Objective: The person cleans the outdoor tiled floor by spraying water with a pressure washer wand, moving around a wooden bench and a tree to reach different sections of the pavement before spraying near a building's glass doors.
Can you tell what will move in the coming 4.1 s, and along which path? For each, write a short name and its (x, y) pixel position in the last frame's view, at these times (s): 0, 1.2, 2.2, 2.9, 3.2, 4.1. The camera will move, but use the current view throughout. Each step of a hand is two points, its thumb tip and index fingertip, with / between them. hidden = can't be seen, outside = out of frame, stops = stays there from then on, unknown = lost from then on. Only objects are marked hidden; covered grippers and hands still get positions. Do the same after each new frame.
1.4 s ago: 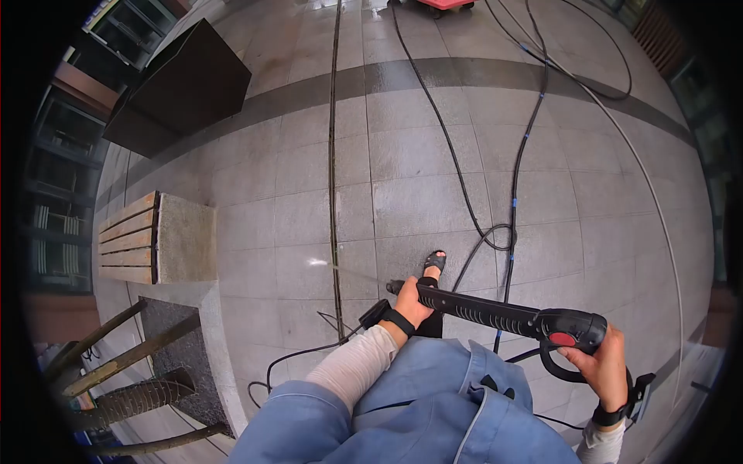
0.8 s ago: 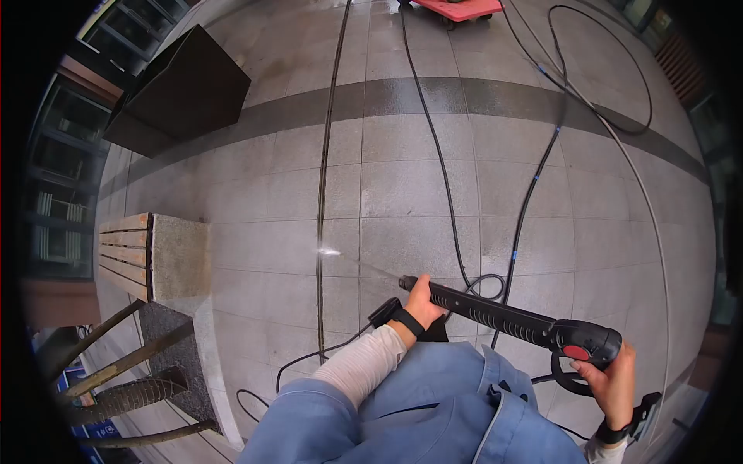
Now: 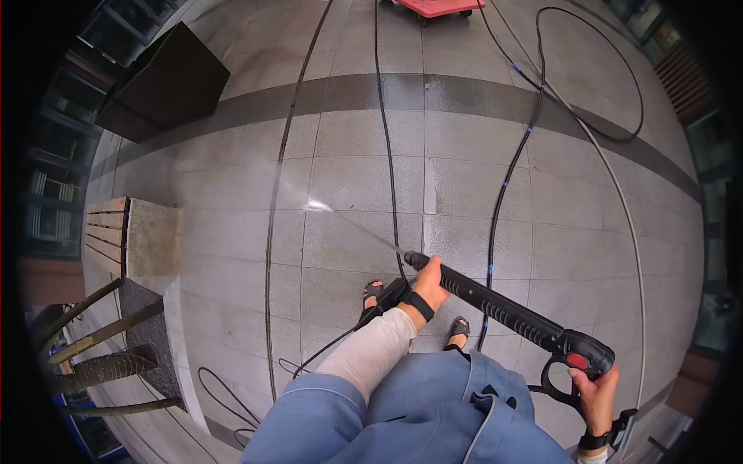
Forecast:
black pressure washer wand: (493, 305) (557, 361) (436, 200) (515, 55) (496, 42) outside
left hand: (442, 257)/(445, 262) (492, 334)/(496, 336) (385, 209)/(392, 209) (502, 43)/(502, 52) (484, 32)/(483, 42) outside/(430, 1)
right hand: (570, 371)/(583, 353) (631, 383)/(633, 370) (531, 177)/(539, 171) (578, 106)/(575, 113) (559, 74)/(557, 81) (496, 2)/(501, 7)

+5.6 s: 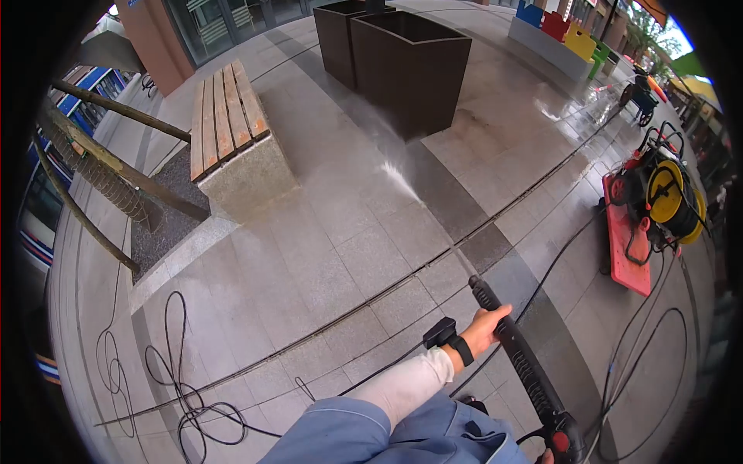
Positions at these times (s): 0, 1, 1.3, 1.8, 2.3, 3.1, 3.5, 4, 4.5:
black pressure washer wand: (513, 342) (552, 331) (497, 345) (525, 320) (557, 366) (569, 380) (518, 357) (568, 200) (537, 215)
left hand: (507, 308)/(506, 315) (545, 300)/(542, 305) (462, 317)/(463, 323) (491, 288)/(492, 292) (559, 336)/(555, 341) (573, 341)/(569, 344) (470, 324)/(474, 329) (551, 180)/(551, 185) (504, 209)/(506, 214)
right hand: (551, 445)/(560, 432) (573, 421)/(576, 418) (556, 397)/(557, 391) (574, 367)/(578, 359) (553, 463)/(562, 460) outside/(560, 461) (579, 390)/(581, 390) (595, 244)/(598, 244) (585, 220)/(590, 226)

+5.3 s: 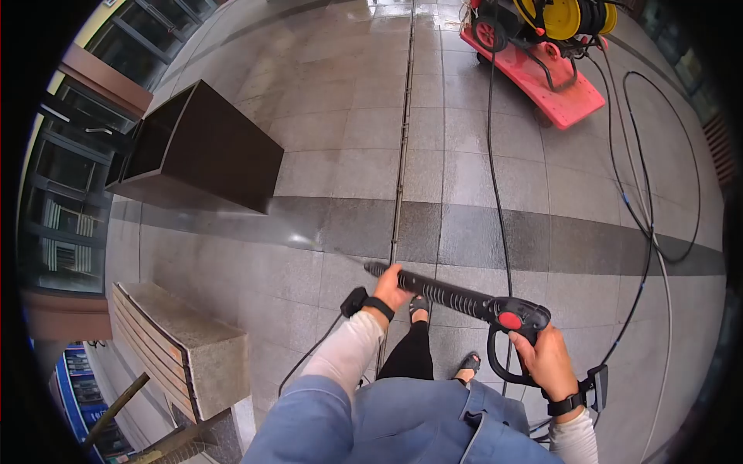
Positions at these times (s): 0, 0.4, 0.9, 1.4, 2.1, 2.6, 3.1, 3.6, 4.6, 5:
black pressure washer wand: (447, 295) (435, 239) (464, 199) (428, 289) (442, 232) (529, 86) (534, 149) (558, 174) (580, 172) (568, 54)
left hand: (399, 263)/(407, 266) (387, 215)/(394, 220) (428, 165)/(432, 172) (387, 284)/(392, 285) (395, 235)/(402, 237) (495, 68)/(497, 75) (478, 166)/(485, 167) (501, 183)/(505, 186) (523, 184)/(528, 187) (526, 46)/(529, 52)
right hand: (512, 341)/(525, 328) (501, 270)/(509, 258) (520, 263)/(526, 256) (501, 283)/(516, 273) (515, 213)/(533, 201) (597, 129)/(611, 125) (594, 123)/(598, 109) (630, 158)/(633, 141) (644, 154)/(644, 144) (634, 76)/(641, 72)

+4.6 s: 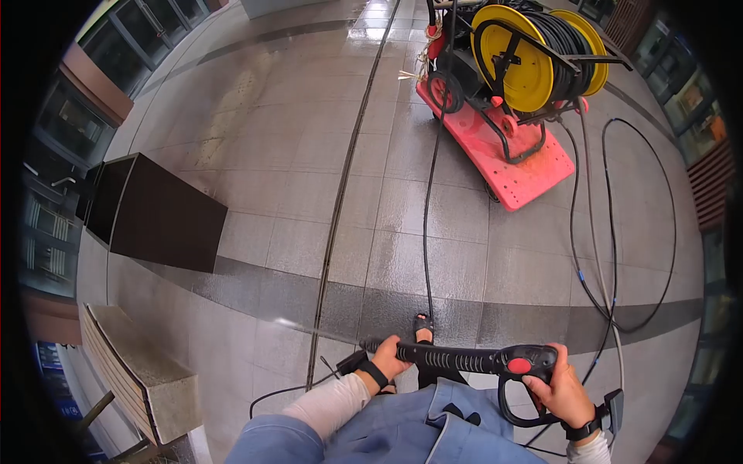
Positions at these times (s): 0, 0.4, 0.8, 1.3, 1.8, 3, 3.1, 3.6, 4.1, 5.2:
black pressure washer wand: (450, 358) (488, 195) (397, 173) (384, 52) (368, 41) (358, 98) (356, 104) (387, 41) (398, 36) (403, 101)
left hand: (400, 337)/(406, 339) (441, 160)/(444, 168) (353, 196)/(362, 199) (367, 65)/(369, 67) (353, 61)/(356, 64) (336, 132)/(343, 132) (332, 139)/(340, 139) (378, 50)/(380, 53) (391, 37)/(393, 41) (384, 120)/(387, 124)
right hand: (529, 381)/(549, 353) (577, 267)/(601, 246) (456, 132)/(470, 117) (409, 31)/(427, 18) (390, 9)/outside (392, 50)/(406, 41) (395, 51)/(410, 46) (410, 22)/(429, 14) (420, 31)/(440, 23) (446, 67)/(470, 60)

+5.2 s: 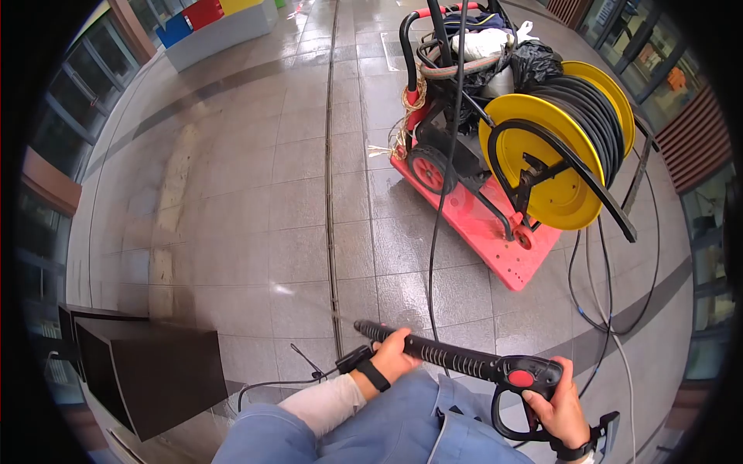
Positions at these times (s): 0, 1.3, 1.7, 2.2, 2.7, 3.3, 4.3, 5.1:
black pressure washer wand: (453, 358) (431, 461) (375, 375) (350, 325) (289, 292) (229, 332) (225, 314) (235, 316)
left hand: (410, 329)/(414, 331) (383, 433)/(390, 428) (339, 321)/(350, 326) (326, 279)/(332, 286) (271, 253)/(279, 258) (217, 318)/(222, 318) (212, 283)/(218, 285) (221, 297)/(227, 299)
right hand: (532, 394)/(557, 360) outside/(524, 463) (460, 451)/(488, 430) (443, 411)/(470, 387) (342, 360)/(367, 322) (265, 353)/(260, 313) (266, 371)/(267, 337) (266, 338)/(272, 299)

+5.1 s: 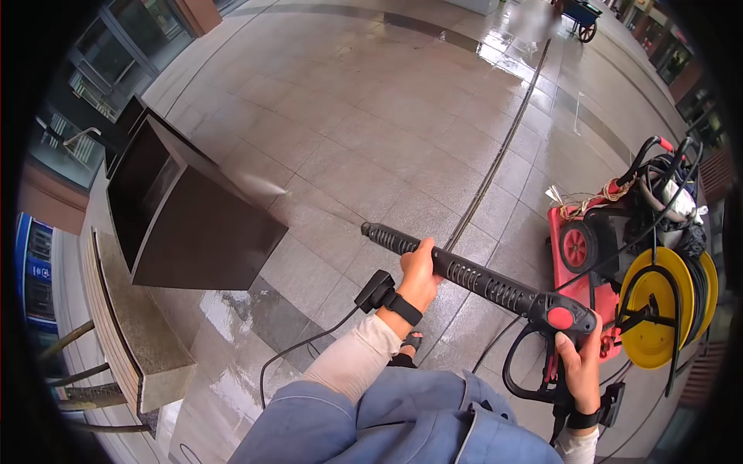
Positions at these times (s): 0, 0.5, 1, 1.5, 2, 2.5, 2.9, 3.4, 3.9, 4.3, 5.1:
black pressure washer wand: (476, 280) (501, 303) (491, 343) (501, 453) outside outside outside outside outside outside outside
left hand: (430, 237)/(433, 243) (462, 255)/(466, 261) (459, 293)/(463, 298) (480, 418)/(481, 419) outside outside outside unknown
right hand: (562, 336)/(583, 308) (567, 365)/(589, 343) (554, 412)/(580, 389) outside outside outside unknown

